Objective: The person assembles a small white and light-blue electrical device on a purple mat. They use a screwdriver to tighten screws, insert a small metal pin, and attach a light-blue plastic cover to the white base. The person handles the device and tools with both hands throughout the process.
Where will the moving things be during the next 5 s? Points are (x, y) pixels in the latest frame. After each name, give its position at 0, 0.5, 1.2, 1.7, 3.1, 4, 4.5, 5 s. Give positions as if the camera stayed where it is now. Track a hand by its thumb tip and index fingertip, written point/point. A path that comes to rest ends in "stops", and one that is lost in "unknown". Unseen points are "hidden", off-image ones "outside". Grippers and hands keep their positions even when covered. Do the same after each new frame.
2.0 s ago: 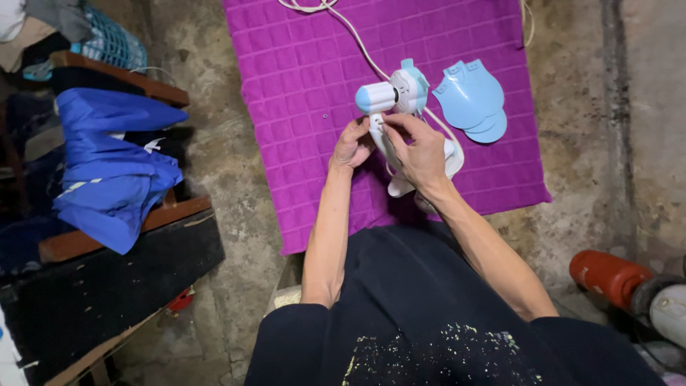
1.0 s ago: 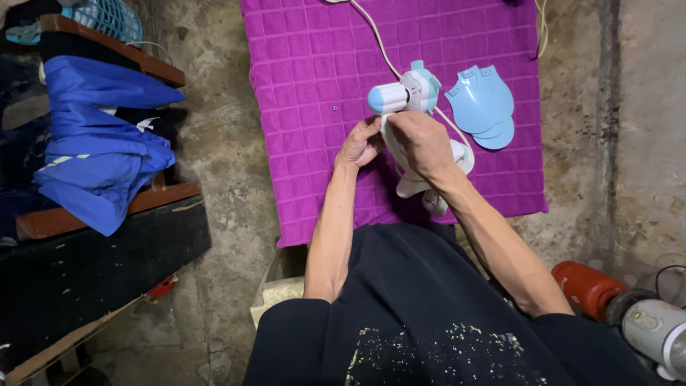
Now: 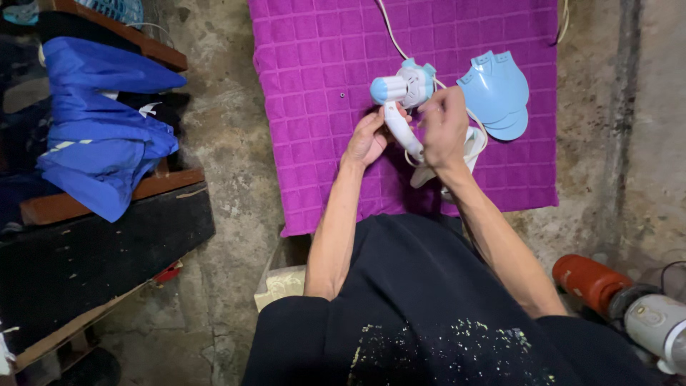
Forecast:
white and light-blue clip fan body: (405, 133) (408, 131) (391, 148) (391, 147) (421, 141) stops
left hand: (382, 110)/(399, 106) (385, 112)/(401, 108) (369, 134)/(385, 132) (372, 136)/(387, 130) (396, 121)/(404, 111) (394, 116)/(400, 109) (394, 120)/(400, 112) (400, 121)/(405, 124)
right hand: (430, 103)/(429, 105) (407, 125)/(416, 122) (392, 165)/(390, 153) (396, 167)/(393, 152) (429, 134)/(435, 136) (407, 129)/(412, 137) (405, 125)/(404, 132) (409, 130)/(405, 126)

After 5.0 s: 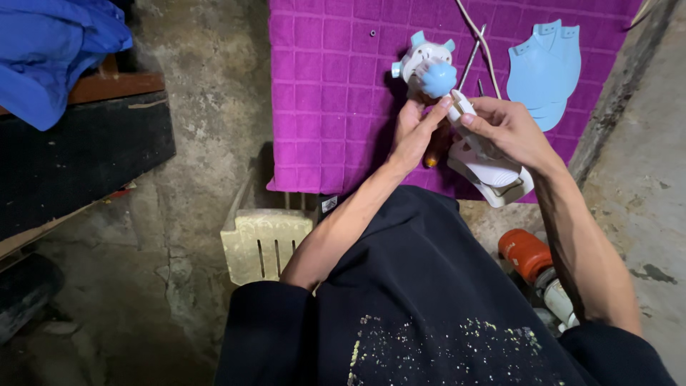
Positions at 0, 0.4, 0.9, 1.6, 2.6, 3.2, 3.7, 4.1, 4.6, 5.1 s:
white and light-blue clip fan body: (468, 125) (467, 129) (483, 127) (478, 129) (479, 136) (482, 137) (479, 135) (468, 137) (452, 138) (451, 140)
left hand: (448, 100)/(449, 103) (444, 104)/(449, 102) (458, 114)/(459, 99) (448, 109)/(457, 107) (444, 106)/(446, 106) (446, 99)/(446, 96) (446, 78)/(459, 91) (452, 87)/(458, 98) (438, 87)/(444, 92) (394, 90)/(390, 67)
right hand: (464, 120)/(455, 110) (464, 126)/(457, 111) (472, 143)/(481, 109) (467, 140)/(477, 117) (474, 120)/(469, 132) (476, 114)/(471, 129) (472, 119)/(477, 120) (467, 123)/(468, 123) (453, 119)/(450, 118) (496, 110)/(481, 102)

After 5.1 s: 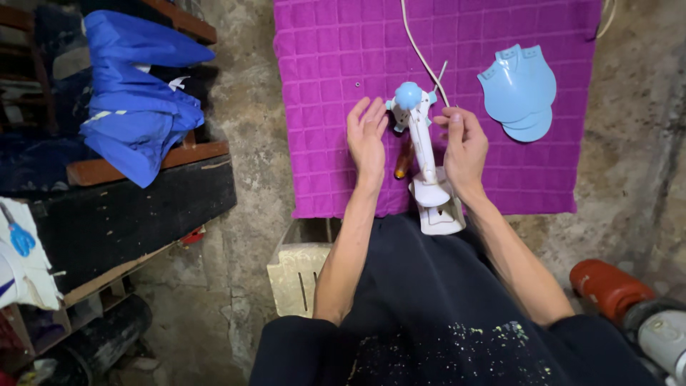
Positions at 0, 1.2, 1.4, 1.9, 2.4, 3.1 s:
white and light-blue clip fan body: (422, 148) (438, 144) (436, 143) (432, 144) (430, 143) (435, 145)
small metal pin: hidden (461, 92) (452, 109) (437, 114) stops
left hand: (369, 115)/(366, 98) (422, 99)/(423, 95) (424, 108)/(417, 110) (426, 111)/(416, 118) (425, 106)/(419, 112) (430, 119)/(431, 114)
right hand: (454, 116)/(444, 111) (475, 93)/(470, 83) (461, 103)/(460, 96) (445, 112)/(442, 108) stops

